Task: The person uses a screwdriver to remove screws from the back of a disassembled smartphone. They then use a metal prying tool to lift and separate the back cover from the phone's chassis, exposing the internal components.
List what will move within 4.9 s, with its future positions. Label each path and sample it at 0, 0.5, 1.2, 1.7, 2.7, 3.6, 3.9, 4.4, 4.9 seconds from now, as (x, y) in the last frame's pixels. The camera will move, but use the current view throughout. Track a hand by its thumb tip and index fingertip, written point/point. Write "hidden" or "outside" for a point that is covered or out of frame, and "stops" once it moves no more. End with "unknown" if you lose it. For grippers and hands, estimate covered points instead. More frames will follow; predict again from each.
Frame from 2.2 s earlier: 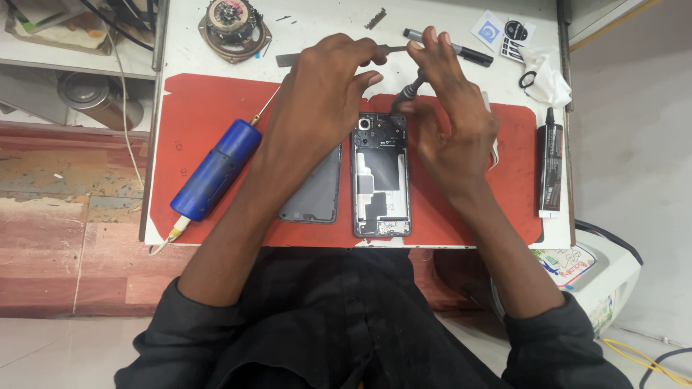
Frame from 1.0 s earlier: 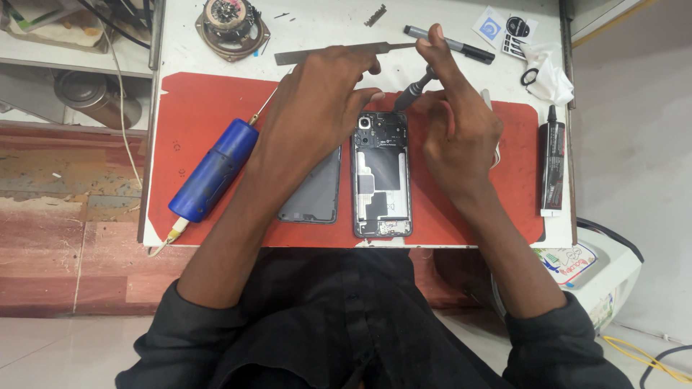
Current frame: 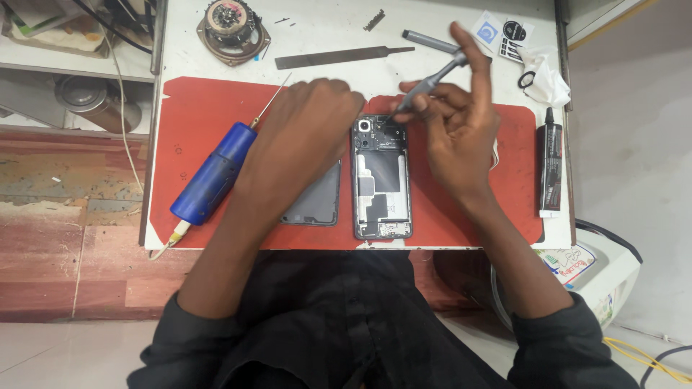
grey precision screwdriver: (426, 85) (396, 98) (384, 102) (383, 104) hidden (389, 111) (393, 104) (392, 98) (396, 108)
left hand: (345, 116)/(341, 117) (322, 173)/(315, 161) (316, 162)/(311, 154) (375, 116)/(368, 90) (399, 100)/(412, 65) (382, 111)/(397, 96) (391, 112)/(399, 92) (374, 104)/(395, 84) (399, 115)/(395, 90)
right hand: (418, 86)/(464, 30) (381, 112)/(400, 60) (384, 108)/(378, 81) (397, 102)/(387, 77) (398, 107)/(390, 85) (416, 130)/(383, 91) (426, 124)/(389, 81) stops

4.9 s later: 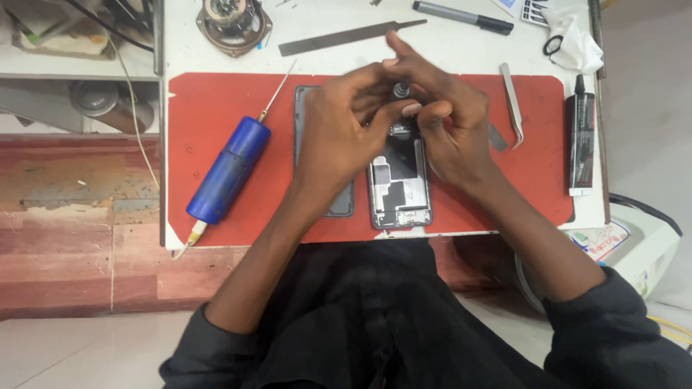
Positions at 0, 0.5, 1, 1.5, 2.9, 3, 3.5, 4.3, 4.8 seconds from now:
grey precision screwdriver: (401, 91) (403, 80) (399, 81) (400, 79) hidden hidden (396, 89) (401, 86) (415, 72)
left hand: (406, 98)/(401, 70) (383, 86)/(412, 60) (398, 97)/(397, 68) (393, 85)/(401, 62) (405, 81)/(425, 7) (390, 83)/(414, 9) (343, 72)/(342, 49) (343, 87)/(342, 77) (369, 118)/(357, 93)
right hand: (430, 109)/(392, 61) (432, 98)/(399, 49) (419, 106)/(392, 57) (427, 101)/(398, 48) (416, 82)/(404, 48) (417, 83)/(401, 55) (420, 86)/(400, 45) (423, 85)/(406, 37) (408, 79)/(442, 8)

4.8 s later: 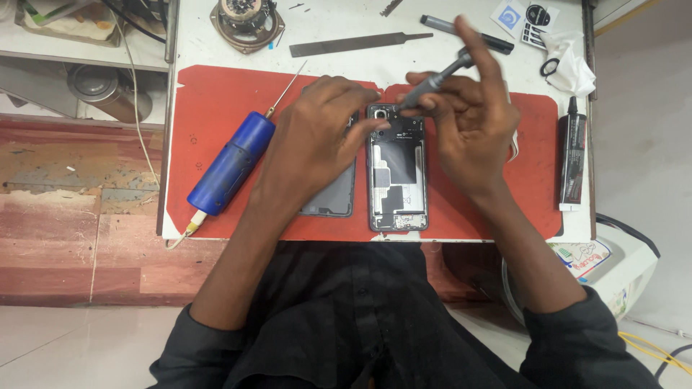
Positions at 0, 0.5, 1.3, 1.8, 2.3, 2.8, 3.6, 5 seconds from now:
grey precision screwdriver: (430, 83) (414, 91) (401, 97) hidden hidden hidden (391, 98) (388, 99)
left hand: (384, 124)/(374, 99) (372, 137)/(359, 118) (334, 152)/(332, 143) (389, 88)/(407, 53) (395, 95)/(397, 59) (377, 103)/(411, 52) (385, 102)/(383, 85) (385, 99)/(396, 86)
right hand: (423, 90)/(461, 27) (411, 101)/(455, 27) (391, 104)/(408, 50) (376, 108)/(374, 76) (413, 107)/(378, 77) (385, 106)/(371, 93) (407, 106)/(382, 84) (414, 122)/(378, 85)

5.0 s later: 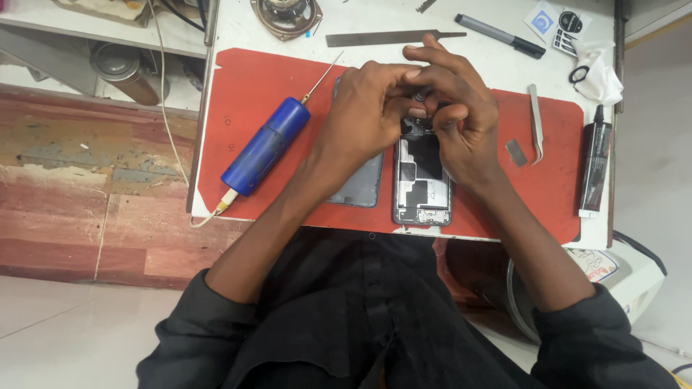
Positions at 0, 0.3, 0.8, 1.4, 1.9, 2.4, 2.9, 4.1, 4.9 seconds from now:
left hand: (414, 96)/(427, 84) (413, 100)/(423, 89) (410, 100)/(428, 79) (413, 109)/(415, 93) (377, 44)/(375, 46) (381, 53)/(374, 51) (392, 114)/(389, 108) (398, 121)/(388, 106) (405, 125)/(392, 107)
right hand: (449, 118)/(411, 81) (449, 119)/(411, 78) (450, 116)/(412, 70) (448, 121)/(413, 73) (448, 101)/(418, 69) (431, 101)/(433, 52) (440, 93)/(429, 45) (443, 93)/(416, 42) (433, 99)/(429, 45)

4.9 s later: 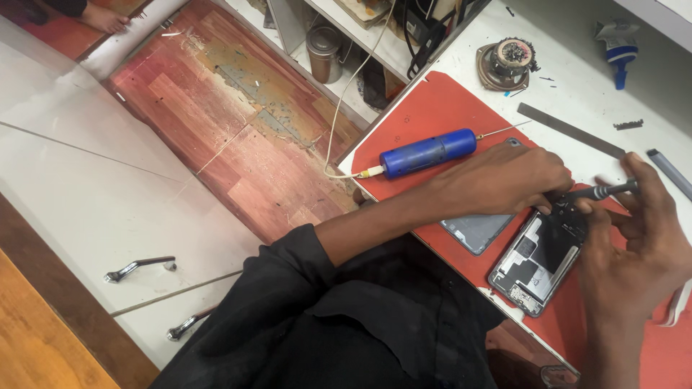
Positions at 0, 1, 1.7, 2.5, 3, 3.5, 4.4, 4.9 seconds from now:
grey precision screwdriver: (596, 193) (625, 191) (623, 190) (614, 192) (609, 197) (613, 193) (610, 193) (617, 196)
left hand: (552, 213)/(548, 192) (551, 201)/(542, 193) (551, 209)/(546, 194) (554, 207)/(561, 197) (553, 204)/(563, 199) (549, 205)/(549, 192) (551, 205)/(556, 194) (551, 207)/(549, 191)
right hand: (605, 206)/(639, 159) (617, 195)/(681, 157) (616, 197)/(679, 156) (609, 202)/(660, 157) (612, 206)/(653, 162) (616, 203)/(654, 161) (623, 209)/(636, 164) (621, 210)/(656, 163)

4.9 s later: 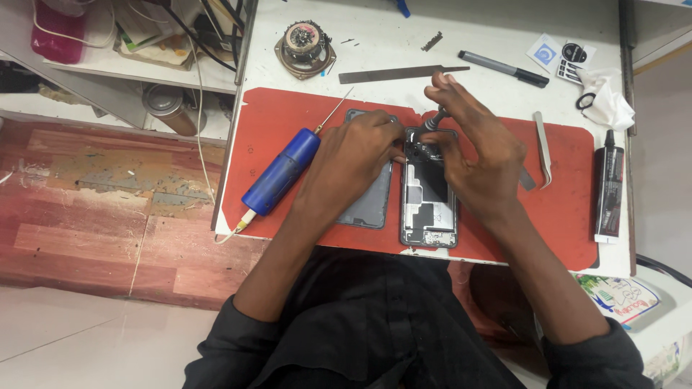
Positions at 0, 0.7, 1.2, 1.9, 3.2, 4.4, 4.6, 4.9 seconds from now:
grey precision screwdriver: (431, 123) (431, 125) (430, 118) (433, 120) (442, 111) hidden hidden hidden
left hand: (404, 154)/(396, 141) (393, 138)/(392, 137) (402, 153)/(399, 136) (397, 145)/(397, 139) (378, 167)/(370, 161) (435, 111)/(438, 97) (430, 111)/(443, 69) (428, 125)/(454, 79)
right hand: (446, 130)/(434, 86) (460, 128)/(432, 84) (441, 126)/(434, 82) (456, 127)/(435, 80) (443, 116)/(460, 66) (440, 124)/(421, 86) (440, 128)/(411, 92) (425, 125)/(418, 91)

